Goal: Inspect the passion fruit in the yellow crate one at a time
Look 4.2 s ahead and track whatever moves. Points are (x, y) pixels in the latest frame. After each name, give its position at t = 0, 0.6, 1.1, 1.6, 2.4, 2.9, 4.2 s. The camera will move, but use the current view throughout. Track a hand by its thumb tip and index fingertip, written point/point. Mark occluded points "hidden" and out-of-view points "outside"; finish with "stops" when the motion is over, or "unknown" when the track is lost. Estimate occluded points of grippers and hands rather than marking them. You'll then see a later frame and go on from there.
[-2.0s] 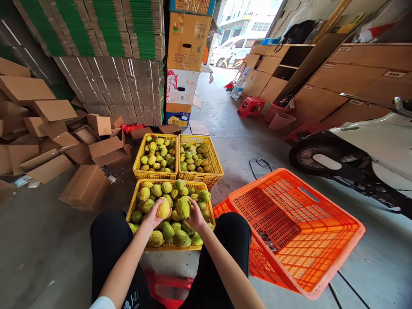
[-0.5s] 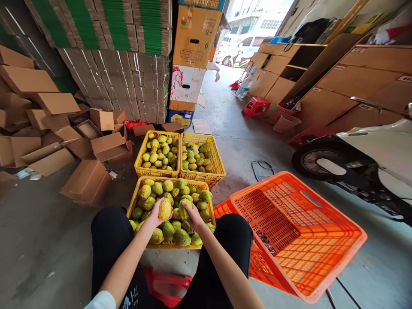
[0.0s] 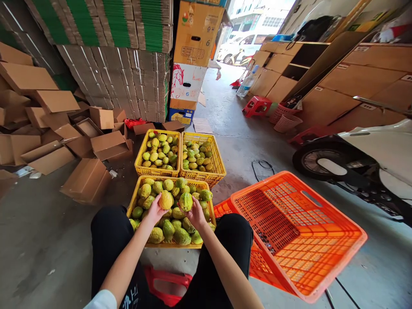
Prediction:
left hand: (162, 193)/(164, 192) (169, 199)/(169, 198) (162, 194)/(165, 192) (167, 196)/(166, 192) (167, 195)/(164, 196) unknown

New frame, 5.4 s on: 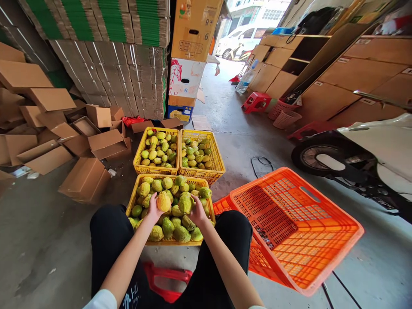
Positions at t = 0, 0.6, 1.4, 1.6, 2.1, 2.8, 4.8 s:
yellow passion fruit: (164, 202) (163, 203) (166, 198) (164, 199) (165, 206) (166, 200) (167, 212)
left hand: (160, 193)/(165, 192) (163, 194)/(166, 191) (159, 192)/(163, 188) (160, 191)/(165, 188) (166, 194)/(167, 196) (162, 192)/(165, 189) (170, 199)/(167, 201)

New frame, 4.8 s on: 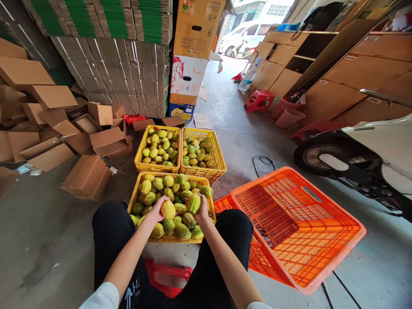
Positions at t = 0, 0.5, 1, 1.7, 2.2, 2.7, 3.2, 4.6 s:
right hand: (196, 191)/(193, 194) (193, 194)/(190, 194) (191, 190)/(192, 194) (188, 195)/(189, 195) (189, 194)/(191, 196) (191, 191)/(193, 191) (201, 188)/(196, 191) (193, 189)/(192, 193)

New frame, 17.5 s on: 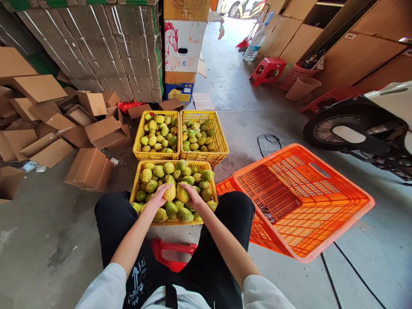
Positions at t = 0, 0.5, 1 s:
left hand: (175, 184)/(169, 183) (168, 182)/(165, 184) (162, 177)/(163, 179)

